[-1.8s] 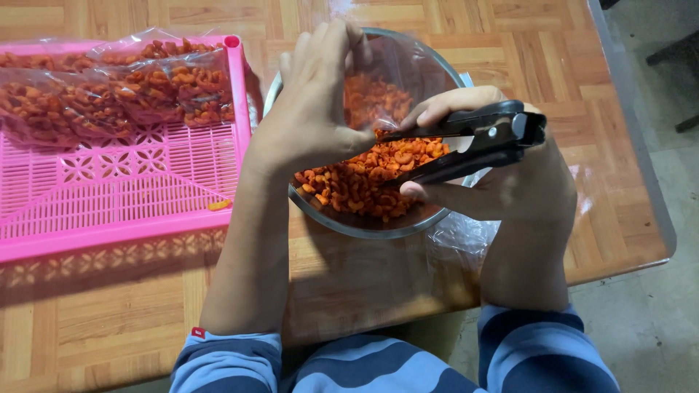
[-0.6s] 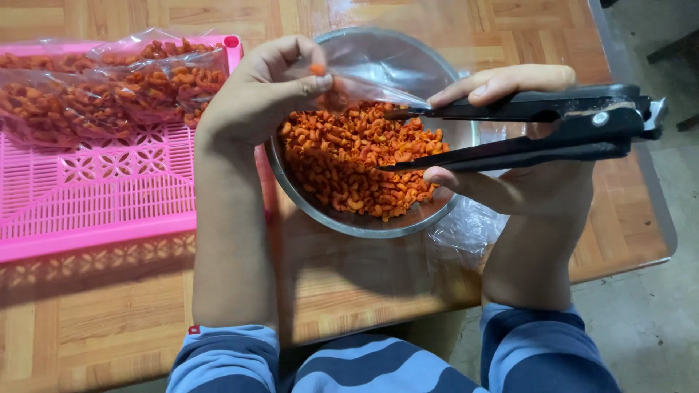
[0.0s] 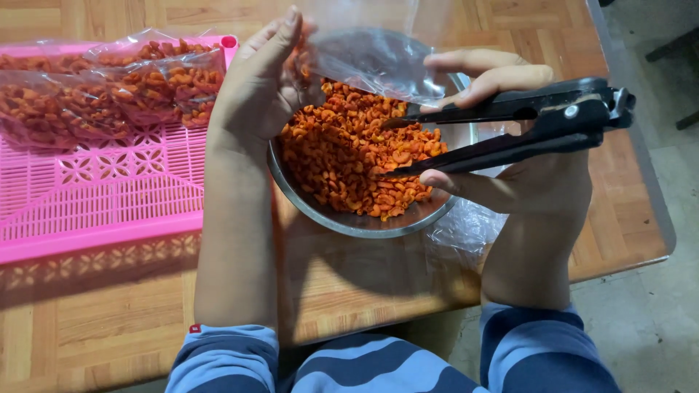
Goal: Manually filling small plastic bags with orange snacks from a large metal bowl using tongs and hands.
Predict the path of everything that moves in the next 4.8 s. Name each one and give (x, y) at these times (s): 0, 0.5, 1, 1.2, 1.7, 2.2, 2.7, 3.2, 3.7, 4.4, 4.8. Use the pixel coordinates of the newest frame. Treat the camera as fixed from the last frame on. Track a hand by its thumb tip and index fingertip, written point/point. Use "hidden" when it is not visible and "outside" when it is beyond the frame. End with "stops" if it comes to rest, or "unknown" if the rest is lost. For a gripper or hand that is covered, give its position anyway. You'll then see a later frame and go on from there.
black tongs: (519, 127) (527, 126) (504, 136) (483, 139) (492, 138) (486, 141) (479, 144) stops
small clear plastic bag with a few snacks: (366, 57) (366, 65) (350, 55) (352, 62) (361, 71) stops
left hand: (302, 22)/(312, 31) (304, 28)/(322, 41) (286, 15)/(296, 37) (291, 19)/(310, 37) (302, 21)/(310, 52) (292, 19)/(316, 41) (291, 20)/(316, 41) (294, 19)/(314, 43) stops
right hand: (425, 178)/(469, 98) (429, 180)/(474, 96) (420, 189)/(446, 109) (407, 184)/(435, 112) (410, 176)/(449, 106) (413, 193)/(433, 118) (411, 190)/(427, 123) stops

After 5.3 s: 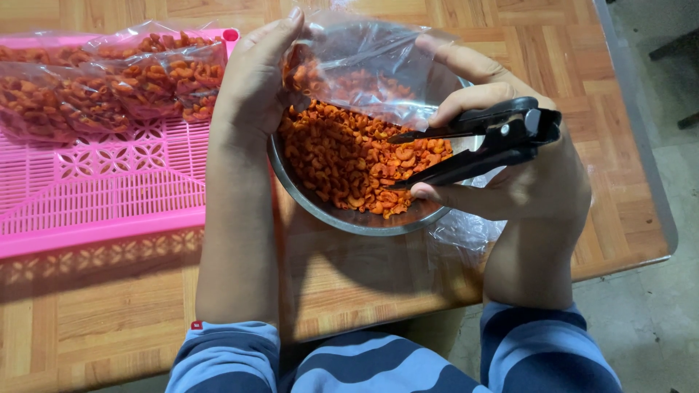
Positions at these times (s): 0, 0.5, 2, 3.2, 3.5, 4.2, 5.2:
black tongs: (481, 142) (480, 142) (480, 140) (514, 85) (461, 69) (436, 68) (440, 60)
small clear plastic bag with a few snacks: (360, 67) (359, 67) (360, 68) (272, 32) (281, 49) (318, 74) (305, 84)
left hand: (301, 13)/(318, 40) (301, 13)/(317, 41) (302, 15)/(315, 40) (255, 1)/(265, 33) (268, 29)/(269, 40) (225, 59)/(262, 59) (200, 77)/(235, 74)
right hand: (414, 191)/(432, 121) (415, 193)/(431, 123) (414, 188)/(432, 120) (431, 135)/(481, 59) (419, 111)/(448, 48) (416, 85)/(447, 36) (420, 66)/(441, 47)

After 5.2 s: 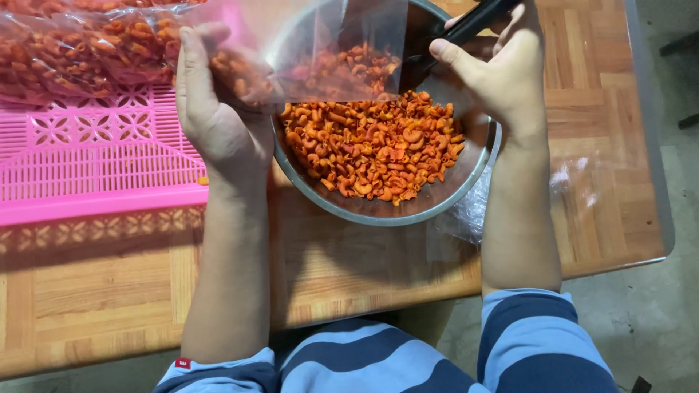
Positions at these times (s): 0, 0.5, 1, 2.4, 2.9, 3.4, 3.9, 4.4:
black tongs: (457, 38) (453, 38) (449, 42) (535, 18) (543, 15) (558, 13) (597, 17) (564, 57)
small clear plastic bag with a few snacks: (306, 55) (306, 54) (291, 49) (364, 53) (363, 52) (362, 52) (363, 51) (378, 63)
left hand: (185, 38)/(226, 38) (185, 42)/(226, 39) (177, 46)/(216, 36) (232, 48)/(272, 47) (233, 48)/(273, 48) (235, 48)/(273, 49) (236, 48)/(275, 49) (257, 49)/(299, 54)
right hand: (433, 44)/(459, 23) (432, 41)/(471, 11) (432, 40)/(471, 12) outside outside outside outside (585, 84)/(625, 32)

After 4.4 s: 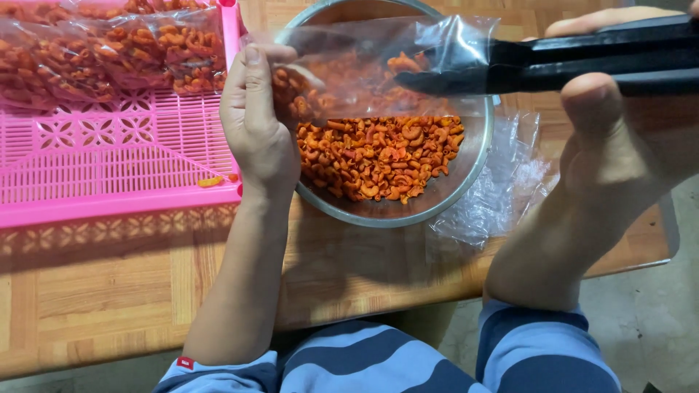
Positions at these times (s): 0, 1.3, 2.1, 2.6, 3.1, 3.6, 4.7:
black tongs: (552, 60) (481, 58) (468, 55) (461, 56) (455, 57) (454, 58) (516, 27)
small clear plastic bag with a few snacks: (371, 68) (237, 39) (275, 34) (275, 40) (284, 40) (280, 40) (303, 44)
left hand: (252, 56)/(294, 60) (186, 53)/(234, 25) (253, 51)/(268, 35) (237, 50)/(264, 29) (236, 49)/(264, 32) (225, 47)/(253, 31) (236, 47)/(263, 36)
right hand: (572, 87)/(611, 35) (449, 82)/(490, 22) (444, 70)/(480, 21) (442, 67)/(475, 23) (437, 66)/(465, 23) (435, 71)/(460, 30) (538, 11)/outside

